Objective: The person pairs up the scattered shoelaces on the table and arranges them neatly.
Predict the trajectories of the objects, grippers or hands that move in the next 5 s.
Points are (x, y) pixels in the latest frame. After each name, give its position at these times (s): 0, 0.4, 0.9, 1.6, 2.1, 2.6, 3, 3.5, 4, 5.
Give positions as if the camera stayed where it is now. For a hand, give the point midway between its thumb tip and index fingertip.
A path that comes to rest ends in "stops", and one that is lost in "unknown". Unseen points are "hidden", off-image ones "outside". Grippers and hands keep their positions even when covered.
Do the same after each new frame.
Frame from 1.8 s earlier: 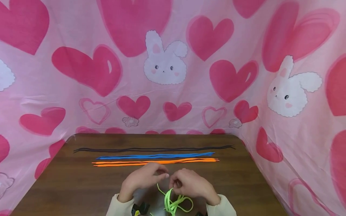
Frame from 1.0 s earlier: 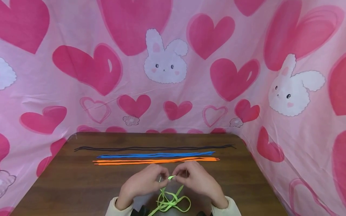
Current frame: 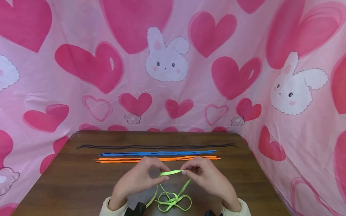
neon green shoelace: (171, 172) (171, 168) (170, 166) (166, 163) (163, 162) (159, 160) (156, 159) (156, 159) (159, 157) (159, 164)
left hand: (170, 180) (167, 172) (156, 168) (138, 165) (122, 163) (106, 159) (93, 158) (86, 158) (85, 159) (93, 169)
right hand: (181, 175) (182, 174) (188, 172) (199, 169) (206, 168) (215, 165) (223, 164) (227, 164) (230, 161) (223, 167)

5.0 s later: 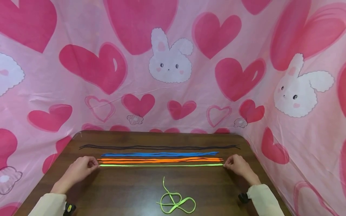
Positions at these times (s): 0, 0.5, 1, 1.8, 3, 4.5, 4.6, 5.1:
neon green shoelace: (177, 204) (177, 204) (177, 204) (177, 204) (167, 180) (159, 160) (159, 160) (156, 161)
left hand: (96, 169) (98, 171) (96, 172) (145, 184) (162, 181) (153, 163) (152, 162) (140, 162)
right hand: (226, 169) (226, 170) (225, 170) (186, 188) (170, 185) (194, 172) (197, 171) (205, 171)

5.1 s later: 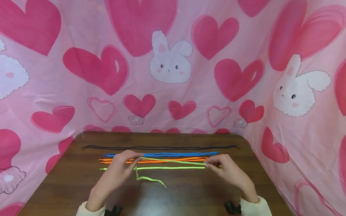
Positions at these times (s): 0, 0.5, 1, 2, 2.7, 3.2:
neon green shoelace: (157, 160) (157, 164) (159, 167) (159, 169) stops
left hand: (141, 161) (131, 166) (117, 171) (92, 175) stops
right hand: (205, 169) (211, 171) (220, 168) (231, 169) (230, 173) (228, 173)

